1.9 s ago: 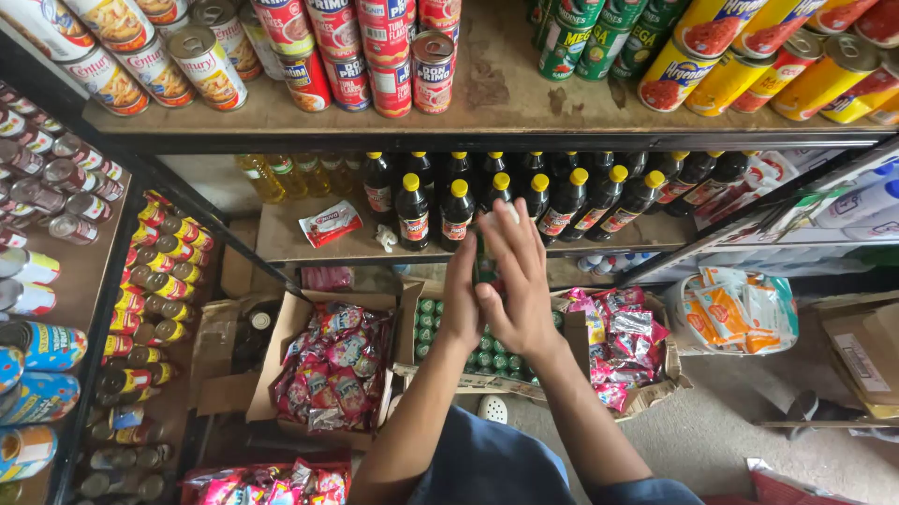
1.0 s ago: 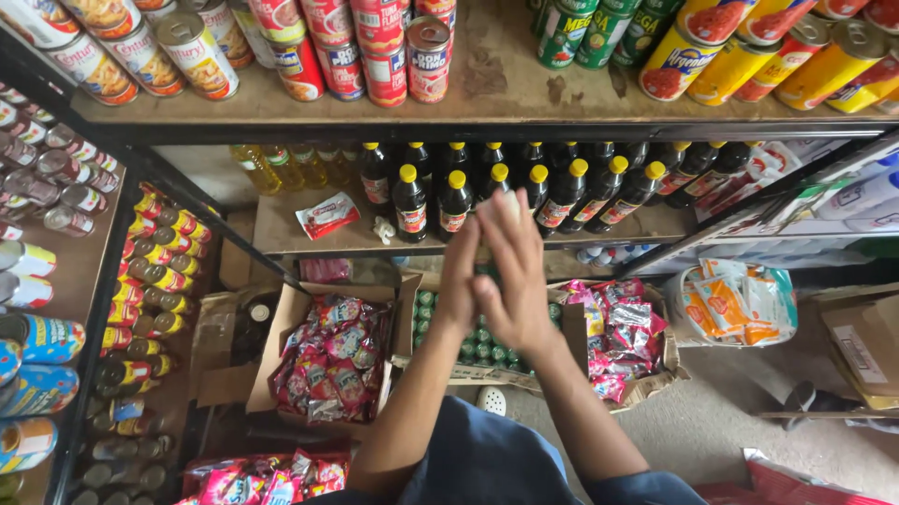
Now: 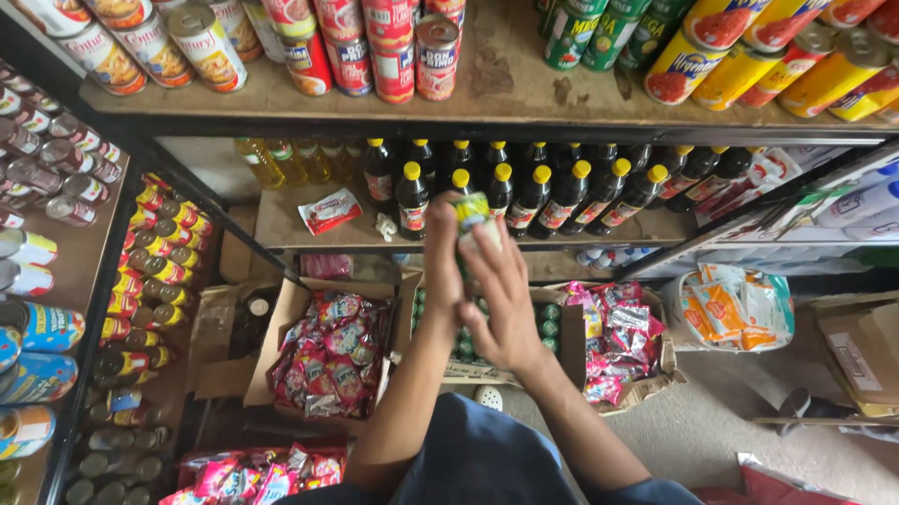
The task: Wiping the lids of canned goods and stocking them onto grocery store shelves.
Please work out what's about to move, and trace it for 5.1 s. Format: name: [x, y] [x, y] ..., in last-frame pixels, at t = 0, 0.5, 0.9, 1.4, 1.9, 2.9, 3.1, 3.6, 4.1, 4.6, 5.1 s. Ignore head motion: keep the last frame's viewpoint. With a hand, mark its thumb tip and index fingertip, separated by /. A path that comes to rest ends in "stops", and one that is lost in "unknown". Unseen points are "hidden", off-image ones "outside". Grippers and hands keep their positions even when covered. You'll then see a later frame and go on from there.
green Mega sardine can: [472, 224] [459, 222] [454, 220] [456, 217] [461, 222] [487, 247] [477, 236] [492, 241] [487, 246] [491, 246] [483, 247]
crumpled white wipe: [486, 236] [480, 250] [480, 241] [481, 246] [488, 245] [502, 242] [490, 239] [485, 259] [476, 241] [495, 246] [494, 238]
left hand: [448, 206]/[460, 193] [459, 206]/[461, 198] [444, 209]/[451, 202] [449, 201]/[454, 183] [449, 210]/[456, 206] [516, 259]/[495, 219] [501, 252]/[478, 209] [517, 249]/[496, 215] [522, 265]/[496, 216] [521, 260]/[498, 217] [508, 255]/[490, 217]
right hand: [466, 312]/[460, 246] [457, 327]/[457, 260] [456, 320]/[455, 252] [455, 325]/[456, 256] [464, 317]/[470, 252] [520, 245]/[501, 237] [514, 242]/[495, 243] [497, 262]/[479, 264] [492, 241]/[501, 265] [502, 236]/[492, 236] [500, 231]/[493, 230]

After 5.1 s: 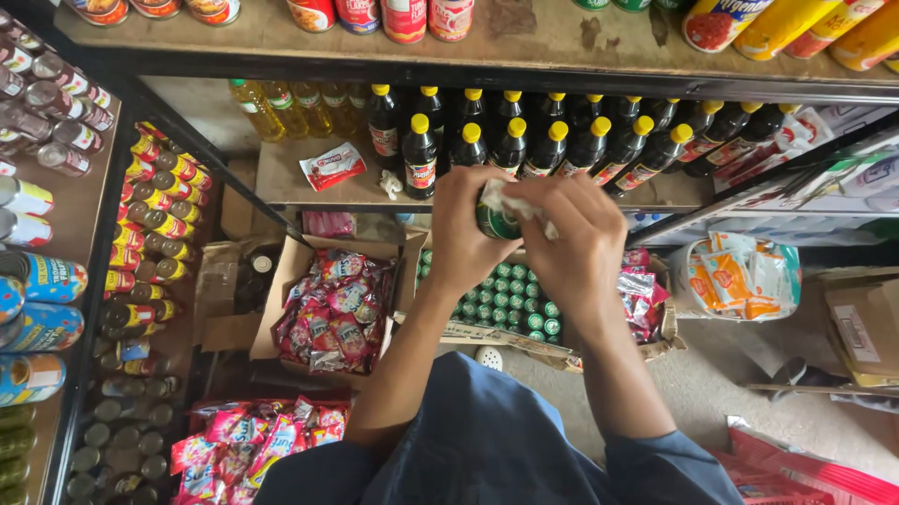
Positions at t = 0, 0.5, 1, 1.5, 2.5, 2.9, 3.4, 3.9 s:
green Mega sardine can: [497, 212] [489, 201] [494, 199] [502, 206] [496, 199] [496, 198] [447, 195] [383, 217]
crumpled white wipe: [511, 203] [509, 231] [493, 215] [523, 201] [526, 231] [500, 211] [452, 221] [410, 201]
left hand: [523, 221]/[506, 179] [513, 212]/[494, 173] [517, 206]/[499, 173] [524, 222]/[510, 175] [516, 195]/[502, 170] [517, 202]/[503, 171] [481, 208]/[455, 165] [415, 243]/[384, 188]
right hand: [518, 196]/[511, 195] [518, 222]/[515, 227] [501, 217]/[488, 207] [529, 188]/[516, 186] [508, 228]/[498, 222] [510, 204]/[498, 216] [452, 214]/[448, 211] [413, 204]/[419, 199]

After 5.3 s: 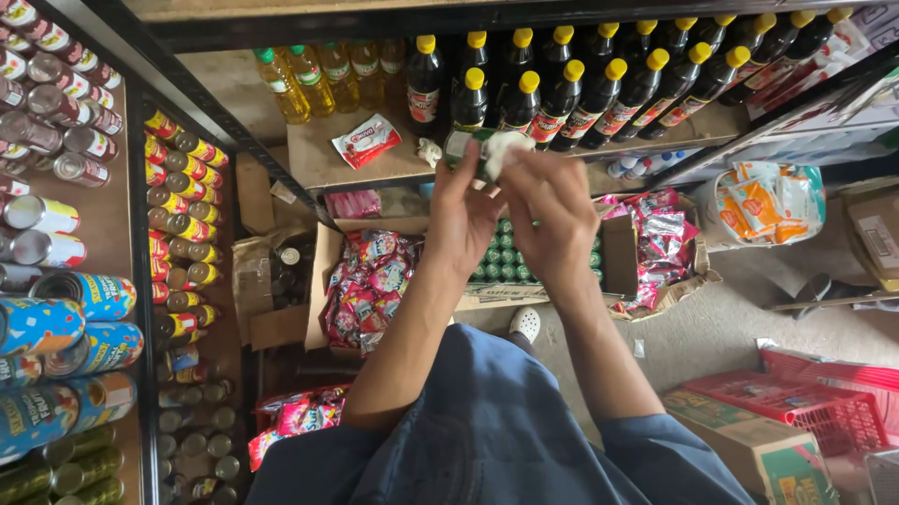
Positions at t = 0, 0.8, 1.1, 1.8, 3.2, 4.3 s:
green Mega sardine can: [475, 151] [486, 163] [487, 162] [487, 157] [491, 174] [668, 55]
crumpled white wipe: [504, 150] [484, 180] [478, 185] [468, 189] [492, 160] [732, 122]
left hand: [474, 145]/[467, 154] [461, 153]/[465, 161] [460, 153]/[467, 159] [457, 147]/[468, 151] [474, 152]/[496, 154] [687, 81]/[622, 20]
right hand: [505, 174]/[500, 169] [508, 183]/[487, 197] [501, 191]/[480, 206] [492, 193]/[472, 203] [503, 172]/[487, 180] [751, 116]/[718, 103]

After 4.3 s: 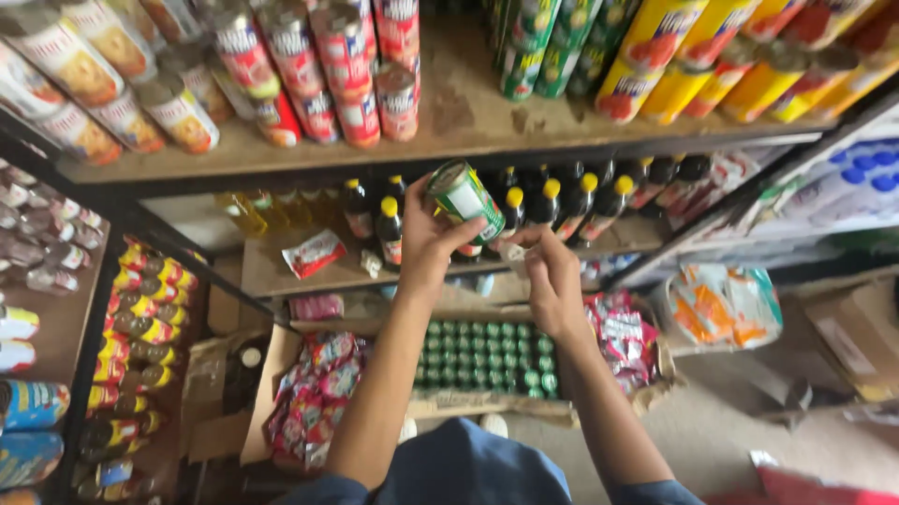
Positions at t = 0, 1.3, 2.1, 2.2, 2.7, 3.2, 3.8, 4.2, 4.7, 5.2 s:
green Mega sardine can: [465, 202] outside outside outside outside hidden hidden hidden hidden hidden
crumpled white wipe: [515, 255] hidden hidden hidden hidden hidden [554, 235] [609, 360] [595, 383] [614, 368]
green Mega sardine can: hidden hidden hidden hidden hidden hidden hidden hidden [563, 380] [579, 364]
left hand: [485, 222]/[440, 175] [477, 158]/[487, 129] [477, 145]/[481, 118] [476, 147]/[480, 119] [475, 158]/[482, 124] [476, 159]/[481, 119] [526, 269]/[537, 252] [567, 340]/[583, 336] [553, 382]/[568, 372] [579, 372]/[582, 350]
right hand: [527, 251]/[503, 240] [438, 31]/outside outside outside outside [457, 58]/[462, 53] [558, 236]/[552, 221] [607, 365]/[607, 342] [591, 387]/[600, 369] [610, 374]/[619, 362]

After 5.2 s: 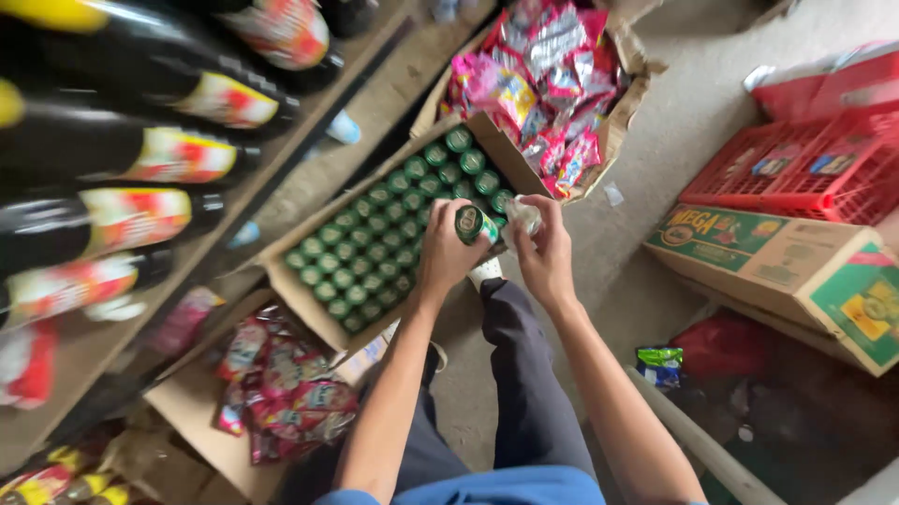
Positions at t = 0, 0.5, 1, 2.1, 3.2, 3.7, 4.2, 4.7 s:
crumpled white wipe: [523, 216] outside outside hidden outside outside outside outside
green Mega sardine can: [476, 226] outside outside outside outside outside outside outside
left hand: [483, 236]/[469, 202] [238, 491]/[327, 434] outside outside outside outside outside outside
right hand: [521, 229]/[524, 202] outside outside outside outside outside outside outside

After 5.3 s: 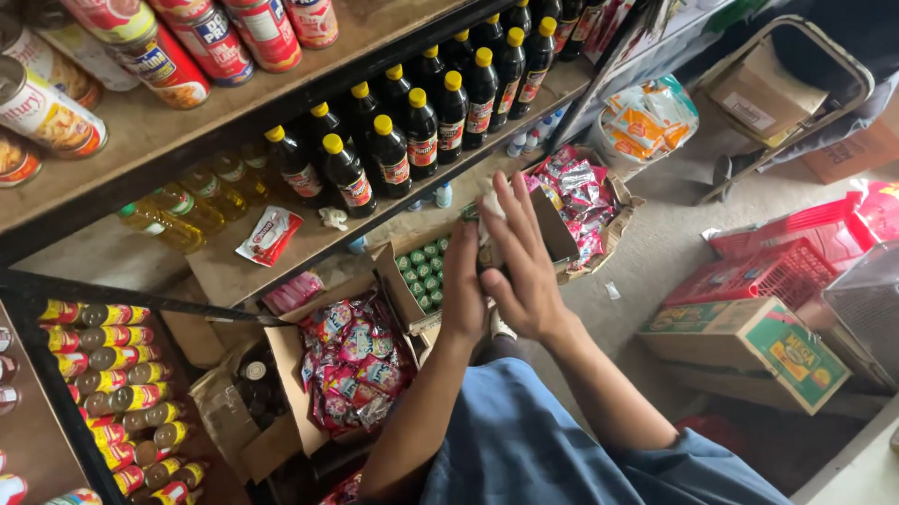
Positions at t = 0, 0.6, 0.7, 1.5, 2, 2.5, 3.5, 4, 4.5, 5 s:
crumpled white wipe: [492, 210] [462, 259] [457, 258] [457, 248] [456, 250] [473, 229] [427, 207] [425, 214] [421, 246] [420, 256]
green Mega sardine can: [486, 238] [442, 219] [446, 221] [441, 212] [441, 209] [456, 215] [435, 239] [420, 231] [409, 225] [405, 213]
left hand: [470, 221]/[491, 210] [434, 213]/[434, 188] [435, 216]/[445, 197] [428, 205]/[422, 179] [426, 197]/[421, 177] [452, 212]/[445, 187] [416, 225]/[427, 200] [408, 221]/[421, 185] [401, 212]/[400, 187] [381, 198]/[376, 185]
right hand: [487, 278]/[480, 207] [454, 334]/[450, 262] [454, 327]/[443, 264] [453, 327]/[441, 257] [451, 320]/[438, 255] [463, 296]/[466, 234] [436, 290]/[415, 209] [429, 293]/[412, 218] [424, 322]/[407, 250] [421, 334]/[404, 267]

